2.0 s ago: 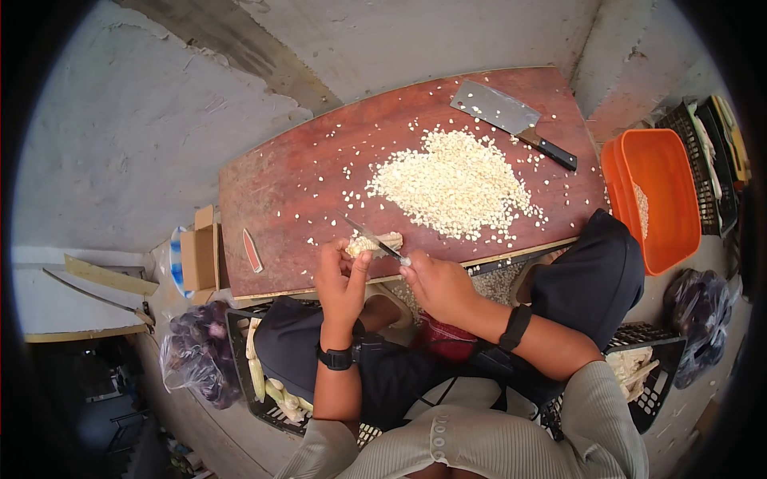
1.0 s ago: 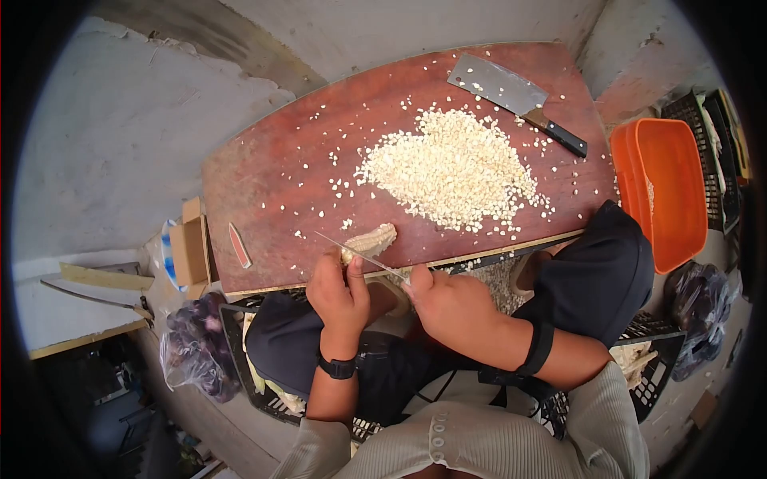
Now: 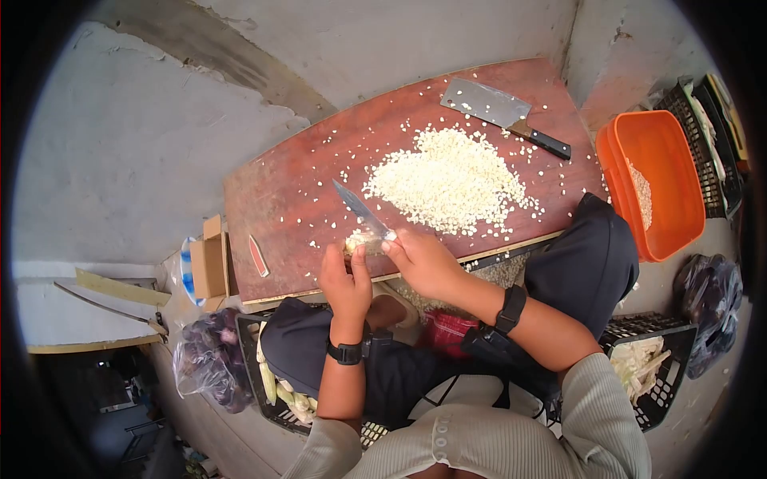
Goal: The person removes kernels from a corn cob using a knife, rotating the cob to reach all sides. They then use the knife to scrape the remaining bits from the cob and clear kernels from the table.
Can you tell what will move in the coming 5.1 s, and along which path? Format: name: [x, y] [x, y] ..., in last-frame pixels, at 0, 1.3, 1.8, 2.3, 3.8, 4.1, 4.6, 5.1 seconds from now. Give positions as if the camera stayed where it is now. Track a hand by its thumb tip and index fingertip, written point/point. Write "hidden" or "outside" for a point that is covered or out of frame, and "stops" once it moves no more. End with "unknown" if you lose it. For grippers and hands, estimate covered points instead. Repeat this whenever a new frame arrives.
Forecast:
small pointed knife: [373, 222] [352, 232] [392, 218] [383, 258] [386, 256] [382, 264] [389, 252] [363, 235]
left hand: [360, 247]/[351, 248] [368, 246]/[357, 250] [349, 245]/[346, 252] [353, 245]/[346, 246] [343, 252]/[340, 251] [346, 250]/[343, 256] [362, 249]/[354, 252] [361, 253]/[354, 256]
right hand: [385, 246]/[395, 243] [380, 247]/[387, 242] [411, 238]/[422, 234] [412, 279]/[421, 275] [403, 273]/[412, 263] [405, 284]/[417, 280] [417, 271]/[421, 269] [391, 252]/[395, 251]

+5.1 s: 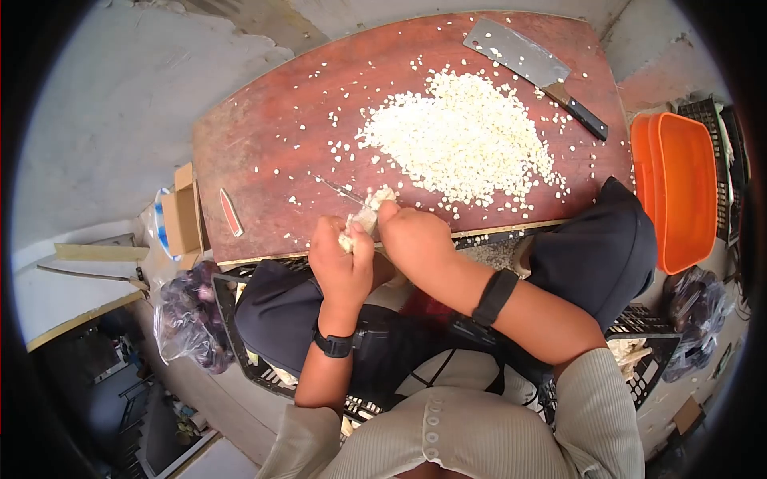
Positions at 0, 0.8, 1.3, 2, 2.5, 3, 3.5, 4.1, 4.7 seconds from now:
pale corn cob: [367, 216] [349, 229] [352, 219] [354, 224] [357, 224] [364, 221] [354, 224] [277, 232] [264, 253]
small pointed knife: [357, 199] [383, 228] [391, 227] [374, 192] [402, 226] [403, 221] [372, 186] [388, 194] [424, 174]
left hand: [355, 227]/[346, 230] [323, 224]/[320, 233] [345, 211]/[340, 221] [349, 218]/[344, 231] [350, 221]/[338, 217] [366, 219]/[356, 218] [350, 220]/[352, 224] [268, 248]/[272, 228] [254, 278]/[262, 247]
right hand: [391, 222]/[396, 222] [413, 247]/[421, 243] [422, 244]/[425, 243] [389, 222]/[398, 226] [425, 247]/[431, 243] [428, 241]/[431, 237] [400, 210]/[410, 208] [405, 229]/[418, 218] [438, 202]/[456, 205]

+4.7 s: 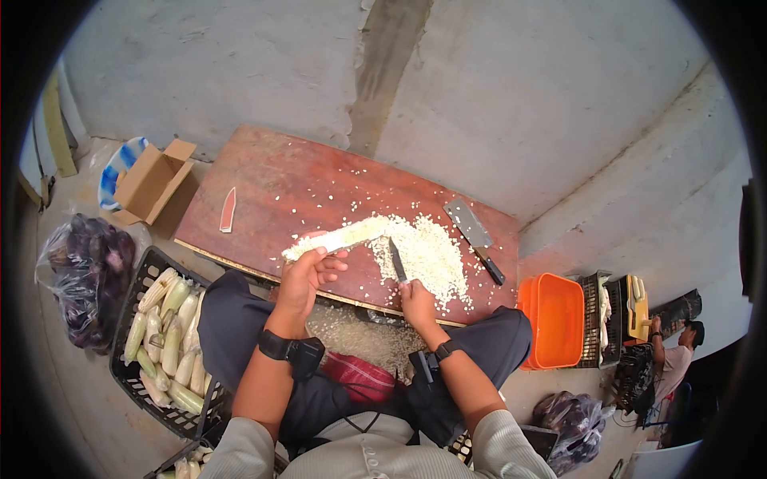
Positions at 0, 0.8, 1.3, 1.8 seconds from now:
pale corn cob: [337, 238] [415, 267] [473, 286] [527, 302]
small pointed knife: [399, 265] [458, 257] [519, 288] [556, 325]
left hand: [319, 248]/[328, 237] [397, 271]/[405, 256] [456, 280]/[453, 270] [445, 272]/[443, 263]
right hand: [402, 283]/[408, 291] [458, 282]/[447, 279] [494, 313]/[496, 304] [531, 334]/[534, 331]

